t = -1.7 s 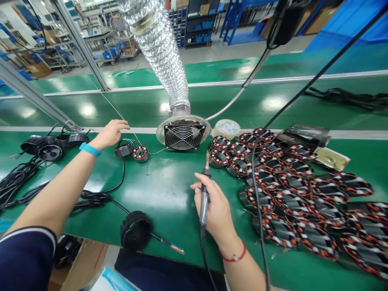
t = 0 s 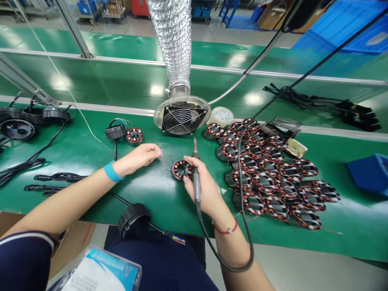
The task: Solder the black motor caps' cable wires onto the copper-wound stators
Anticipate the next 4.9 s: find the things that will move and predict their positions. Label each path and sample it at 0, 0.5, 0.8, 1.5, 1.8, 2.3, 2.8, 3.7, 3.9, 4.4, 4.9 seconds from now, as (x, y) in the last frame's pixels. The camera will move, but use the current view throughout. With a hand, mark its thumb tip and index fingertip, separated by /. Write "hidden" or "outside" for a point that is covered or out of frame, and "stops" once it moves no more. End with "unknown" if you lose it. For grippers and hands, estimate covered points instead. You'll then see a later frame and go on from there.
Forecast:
grey soldering iron: (196, 179) (190, 180) (192, 179) (192, 178) (190, 178) (201, 181) (202, 187) (198, 185) (201, 186) (200, 184) (223, 203)
black motor cap with cable: (134, 221) (134, 221) (134, 221) (134, 221) (134, 221) (142, 207) (149, 194) (152, 191) (153, 193) (152, 191) (149, 181)
left hand: (164, 154)/(162, 159) (173, 163)/(167, 170) (181, 159)/(174, 166) (176, 168)/(172, 172) (179, 179)/(173, 186) (164, 229)/(161, 226) (167, 182)/(165, 186) (173, 170)/(171, 172) (176, 171)/(174, 176) (176, 170)/(176, 175) (171, 161)/(171, 164)
right hand: (187, 176)/(186, 158) (179, 180)/(182, 160) (178, 180)/(183, 159) (177, 177)/(184, 157) (178, 176)/(183, 158) (187, 179)/(192, 157) (185, 181)/(193, 163) (181, 176)/(193, 161) (183, 177)/(194, 162) (184, 171)/(194, 159) (204, 187)/(207, 175)

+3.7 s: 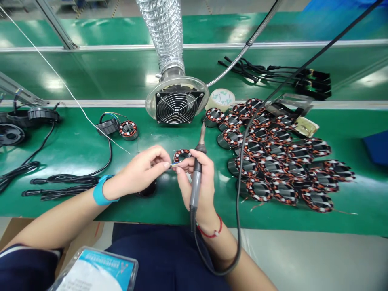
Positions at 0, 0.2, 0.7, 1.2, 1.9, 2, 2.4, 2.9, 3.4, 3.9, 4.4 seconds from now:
grey soldering iron: (196, 176) (199, 177) (198, 175) (224, 194) (221, 196) (221, 196) (217, 192) (209, 182) (187, 167) (194, 167) (197, 167)
black motor cap with cable: (146, 188) (147, 190) (147, 187) (143, 178) (144, 177) (144, 177) (143, 176) (144, 176) (143, 174) (144, 177) (144, 179)
left hand: (169, 162)/(166, 165) (172, 164)/(170, 169) (173, 162)/(173, 168) (167, 153)/(168, 156) (167, 152)/(168, 156) (167, 152)/(168, 156) (168, 152)/(168, 155) (168, 152)/(169, 155) (168, 151)/(168, 154) (170, 155)/(168, 157) (171, 156)/(173, 159)
right hand: (178, 168)/(189, 152) (179, 169)/(190, 152) (180, 163)/(190, 149) (203, 178)/(205, 165) (196, 182)/(198, 170) (196, 182)/(198, 170) (198, 180)/(201, 167) (190, 166)/(194, 149) (175, 158)/(176, 142) (175, 157)/(184, 140) (177, 156)/(188, 143)

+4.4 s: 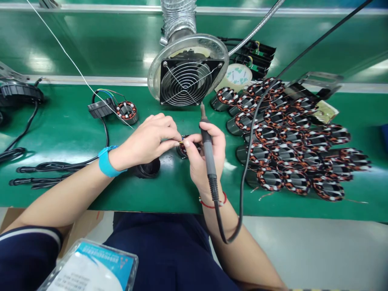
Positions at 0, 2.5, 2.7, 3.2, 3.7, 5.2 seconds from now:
grey soldering iron: (209, 155) (231, 202) (229, 192) (205, 162) stops
right hand: (185, 142)/(199, 126) (205, 182)/(210, 171) (206, 177)/(221, 160) (188, 156)/(196, 134) (188, 155)/(193, 138) (184, 153)/(195, 133)

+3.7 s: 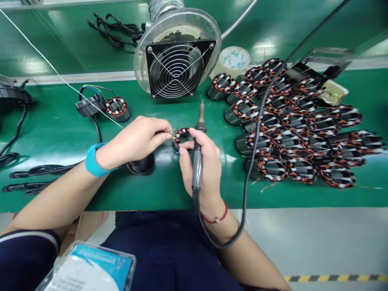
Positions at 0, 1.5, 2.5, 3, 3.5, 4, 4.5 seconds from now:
grey soldering iron: (198, 159) (199, 158) (199, 156) (198, 149) (244, 201) stops
black motor cap with cable: (141, 164) (138, 169) (140, 171) (143, 168) (146, 173) stops
left hand: (169, 135)/(169, 141) (170, 132)/(170, 140) (168, 141)/(168, 147) (169, 138)/(168, 145) (170, 143)/(169, 150) stops
right hand: (181, 149)/(186, 130) (177, 147)/(186, 125) (184, 155)/(178, 130) (183, 142)/(185, 121) (210, 178)/(220, 166) (211, 183)/(216, 171) (212, 182)/(213, 173)

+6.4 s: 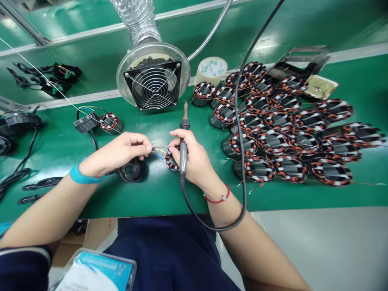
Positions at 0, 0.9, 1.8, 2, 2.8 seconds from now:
grey soldering iron: (183, 150) (193, 155) (192, 157) stops
copper-wound stator: (172, 159) (175, 160) (174, 160) (174, 160) (112, 146)
black motor cap with cable: (132, 169) (133, 168) (137, 164) (135, 165) (75, 154)
left hand: (154, 150)/(150, 156) (163, 152)/(155, 155) (158, 151)/(151, 152) (163, 154)/(153, 156) (87, 127)/(84, 129)
right hand: (172, 148)/(168, 135) (181, 149)/(180, 132) (182, 150)/(177, 135) (181, 150)/(177, 136) (178, 153)/(176, 138)

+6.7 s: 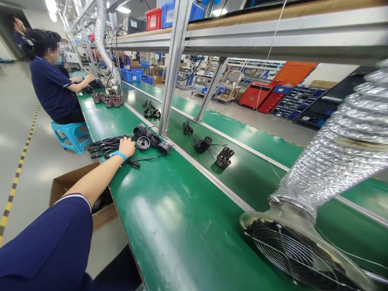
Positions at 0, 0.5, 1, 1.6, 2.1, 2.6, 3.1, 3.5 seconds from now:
thin silver solder wire: (270, 166) (270, 166) (270, 166) (270, 166) (270, 166) (248, 169) (222, 173) (274, 229)
black motor cap with cable: hidden hidden (180, 185) outside (211, 283) (211, 283) (211, 283) hidden
black motor cap with cable: hidden hidden (187, 208) outside stops
left hand: (135, 147)/(134, 145) (148, 151)/(146, 151) (164, 219)/(164, 212) (144, 195)/(158, 201) (165, 183)/(170, 183) (256, 190)/(265, 188) (227, 272)/(206, 261) outside

